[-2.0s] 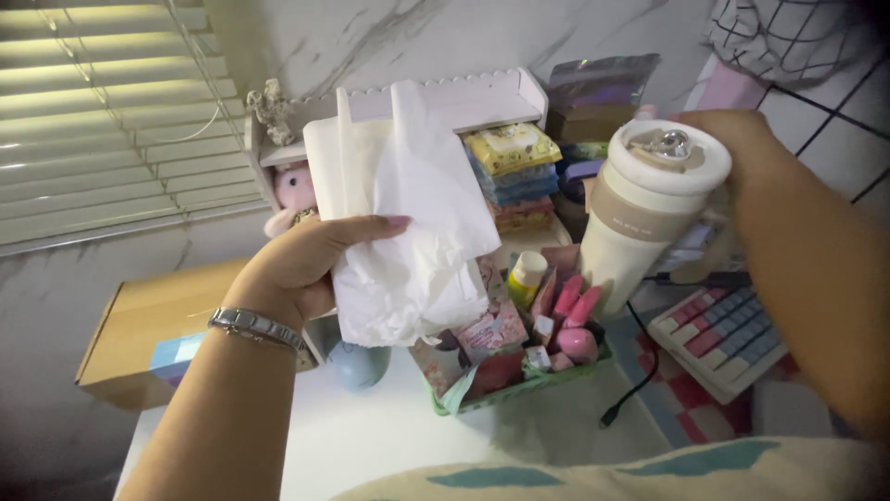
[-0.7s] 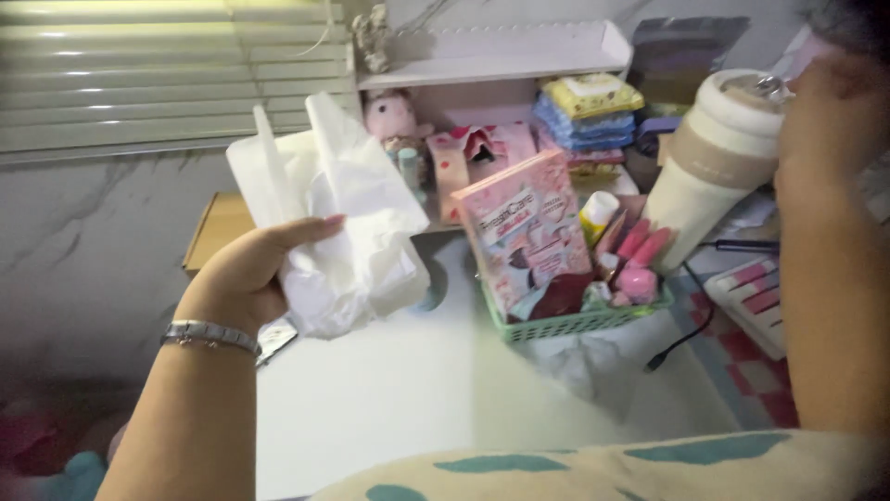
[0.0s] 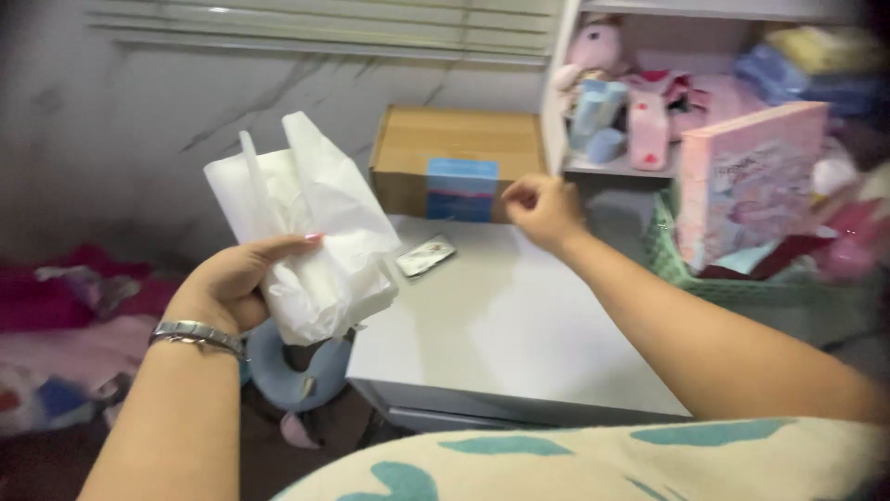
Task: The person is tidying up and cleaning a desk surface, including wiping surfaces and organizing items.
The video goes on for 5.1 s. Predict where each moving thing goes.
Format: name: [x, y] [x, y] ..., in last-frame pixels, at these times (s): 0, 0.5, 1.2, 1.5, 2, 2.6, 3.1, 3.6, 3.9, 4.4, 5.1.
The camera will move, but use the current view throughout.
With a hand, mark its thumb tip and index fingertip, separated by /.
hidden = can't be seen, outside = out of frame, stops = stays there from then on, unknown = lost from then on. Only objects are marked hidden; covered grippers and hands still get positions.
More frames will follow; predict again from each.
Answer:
white tissue stack in plastic wrap: [306, 234] [283, 243] [410, 214] [499, 224] [549, 228] [559, 236] [571, 239] [509, 240] [418, 226] [336, 228] [269, 180]
small white remote control: [426, 256] [410, 260] [372, 229] [348, 209] stops
crumpled white wipe: hidden hidden hidden hidden [806, 329] [774, 314] [837, 343] [623, 324] [662, 298] [551, 285] [474, 136]
left hand: [314, 238]/[319, 239] [282, 246]/[293, 249] [417, 220]/[420, 219] [513, 228]/[509, 224] [570, 234]/[550, 228] [579, 241]/[560, 235] [586, 241]/[571, 235] [525, 245]/[514, 242] [432, 229]/[428, 226] [344, 233]/[348, 228] [271, 181]/[282, 186]
right hand: [508, 199]/[507, 195] [442, 278]/[407, 253] [567, 245]/[564, 240] [732, 355]/[723, 347] [828, 354]/[874, 386] [751, 317]/[783, 293] [800, 340]/[850, 326] [596, 379]/[616, 325] [620, 321]/[656, 291] [555, 302]/[548, 291] [462, 130]/[471, 137]

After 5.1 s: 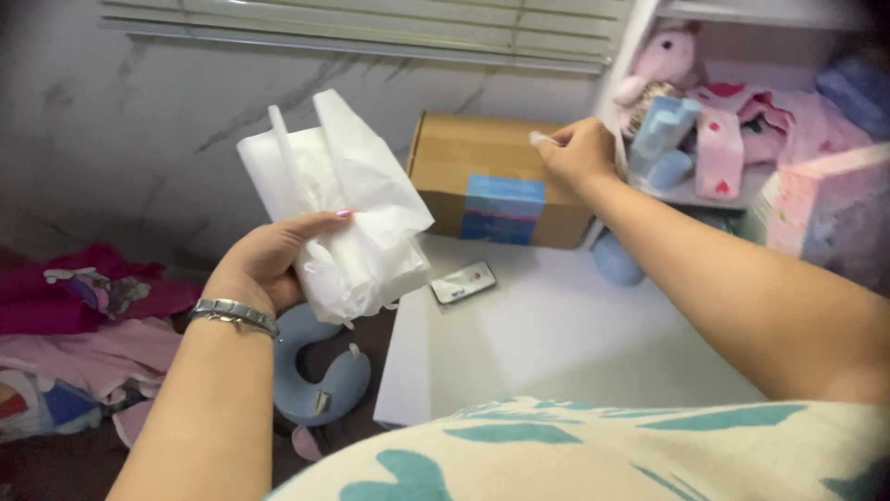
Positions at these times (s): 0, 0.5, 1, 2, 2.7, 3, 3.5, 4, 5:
white tissue stack in plastic wrap: [338, 209] [356, 186] [359, 184] [335, 185] [335, 189] [338, 187] [350, 184] [384, 167] [523, 106]
crumpled white wipe: [540, 141] [520, 134] [544, 133] [422, 120] [497, 127] [452, 158] [475, 162] [547, 196] [680, 306]
left hand: [346, 215]/[347, 212] [362, 193]/[363, 194] [365, 192]/[367, 190] [339, 192]/[343, 194] [342, 195]/[343, 196] [346, 194]/[349, 194] [357, 193]/[360, 193] [387, 160]/[393, 169] [505, 228]/[484, 222]
right hand: [537, 140]/[546, 147] [549, 123]/[541, 118] [560, 130]/[563, 132] [432, 124]/[423, 124] [497, 137]/[493, 138] [457, 183]/[450, 179] [478, 187]/[467, 184] [553, 204]/[545, 201] [681, 316]/[680, 301]

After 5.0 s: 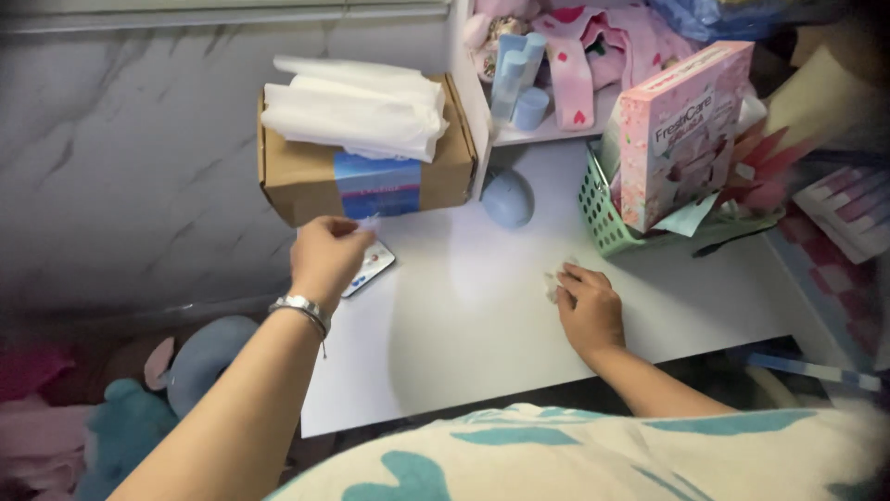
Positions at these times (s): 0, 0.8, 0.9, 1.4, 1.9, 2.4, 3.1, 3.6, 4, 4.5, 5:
small white remote control: [369, 266] [559, 91] [580, 84] [592, 96] [603, 107] stops
crumpled white wipe: [559, 281] [574, 280] [572, 287] [578, 280] [577, 278] [574, 284] [571, 268] [571, 257] [568, 261] [573, 256] [565, 190]
clear cosmetic bottle with blue cap: [508, 84] [508, 84] [508, 84] [508, 84] [531, 73] [536, 50] [552, 32] [529, 58] [527, 51] [510, 89] [510, 89]
left hand: [371, 234]/[351, 227] [542, 119]/[540, 79] [564, 110]/[569, 68] [616, 96]/[617, 77] [521, 105]/[517, 73] [536, 93]/[512, 69] [563, 21]/outside [549, 27]/[561, 18] [538, 46]/[554, 24] [533, 15]/outside [458, 259]/[449, 229]
right hand: [561, 290]/[559, 276] [582, 305]/[572, 279] [588, 305]/[569, 282] [592, 300]/[573, 279] [593, 298]/[572, 275] [588, 302]/[571, 282] [595, 286]/[566, 258] [593, 287]/[565, 249] [589, 289]/[564, 255] [547, 297]/[569, 248] [545, 213]/[555, 187]

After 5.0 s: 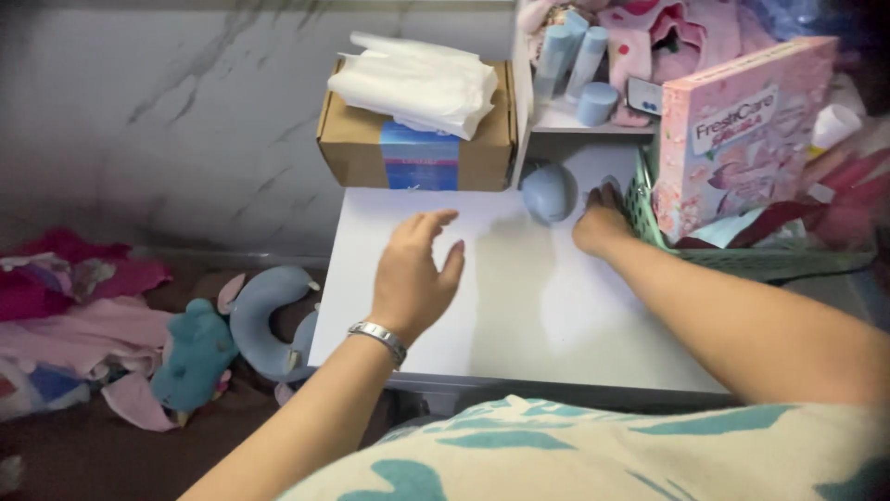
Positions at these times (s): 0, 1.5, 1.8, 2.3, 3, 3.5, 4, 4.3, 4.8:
crumpled white wipe: [606, 191] [555, 197] [543, 219] [495, 256] [348, 301] [446, 234] [352, 221] [302, 285] [341, 431]
light blue computer mouse: [548, 192] [496, 250] [494, 255] [418, 265] [292, 274] [231, 267] [179, 291] [190, 311] [240, 339]
left hand: [459, 247]/[453, 216] [500, 287]/[495, 238] [495, 290]/[474, 233] [426, 289]/[377, 255] [285, 289]/[237, 272] [219, 281]/[164, 272] [158, 304]/[107, 292] [168, 327]/[133, 322] [231, 359]/[190, 355]
right hand: [582, 213]/[597, 187] [558, 216]/[563, 190] [522, 241]/[526, 219] [496, 274]/[494, 252] [350, 324]/[353, 284] [443, 255]/[445, 243] [359, 236]/[342, 227] [350, 289]/[303, 288] [391, 425]/[342, 447]

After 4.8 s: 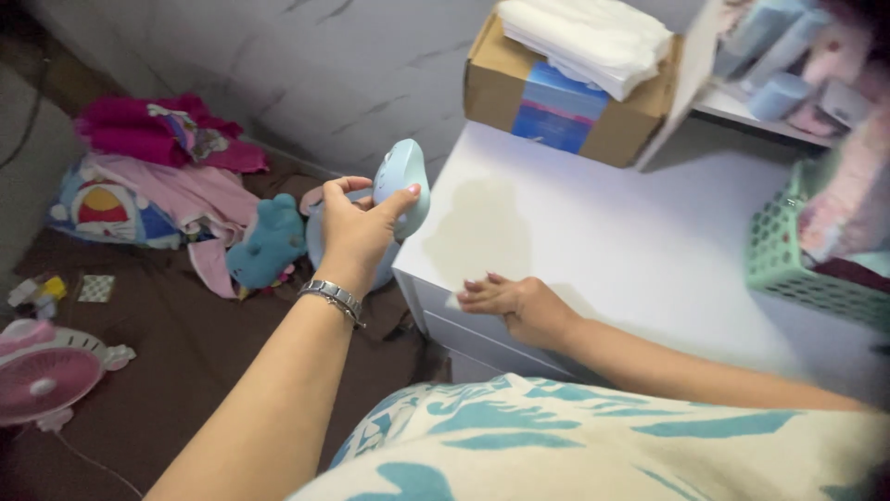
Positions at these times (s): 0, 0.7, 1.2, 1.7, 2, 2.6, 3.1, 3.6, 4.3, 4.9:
crumpled white wipe: [462, 298] [455, 247] [540, 306] [722, 316] [560, 276] [712, 273] [568, 180] [690, 244] [724, 221] [740, 346]
light blue computer mouse: [402, 186] [427, 184] [455, 182] [532, 175] [526, 181] [522, 182] [483, 176] [492, 181] [506, 172] [516, 171]
left hand: [416, 190]/[367, 181] [448, 190]/[394, 180] [482, 190]/[427, 177] [572, 185]/[517, 161] [567, 187]/[512, 164] [557, 185]/[506, 164] [514, 171]/[464, 155] [521, 179]/[477, 156] [535, 188]/[500, 159] [549, 195]/[511, 158]
right hand: [506, 308]/[462, 310] [484, 267]/[447, 244] [578, 335]/[539, 313] [723, 354]/[717, 317] [573, 310]/[553, 265] [706, 305]/[712, 264] [528, 212]/[553, 174] [646, 240]/[706, 231] [655, 214]/[722, 214] [758, 350]/[767, 333]

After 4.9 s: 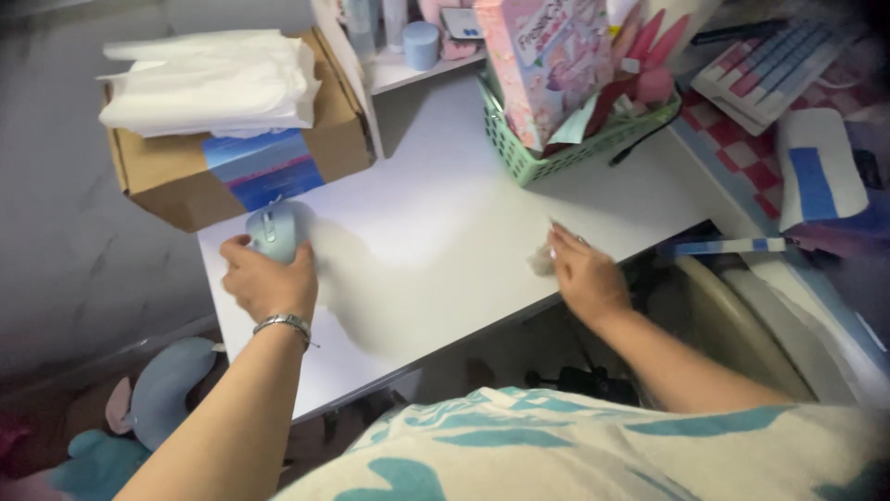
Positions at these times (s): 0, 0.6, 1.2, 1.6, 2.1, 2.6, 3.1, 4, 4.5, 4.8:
crumpled white wipe: [544, 256] [634, 185] hidden hidden hidden [521, 333] [550, 324] [840, 423] outside outside
light blue computer mouse: [277, 232] [297, 234] [297, 234] [297, 234] [297, 234] [297, 234] [297, 234] [297, 234] hidden hidden
purple and blue tissue package: [823, 174] [823, 174] [823, 174] [823, 174] [823, 174] [823, 174] [823, 174] [823, 174] [823, 174] [849, 172]
left hand: [307, 247]/[241, 241] [400, 218]/[359, 206] [419, 214]/[383, 204] [458, 208]/[424, 195] [447, 230]/[408, 214] [376, 281]/[331, 266] [519, 330]/[520, 304] [824, 384]/[825, 370] outside/[853, 254] outside
right hand: [555, 252]/[554, 231] [641, 206]/[628, 176] [682, 210]/[675, 181] [678, 174]/[663, 154] [599, 260]/[571, 239] [545, 335]/[517, 322] [586, 333]/[567, 296] [867, 423]/[859, 413] outside outside

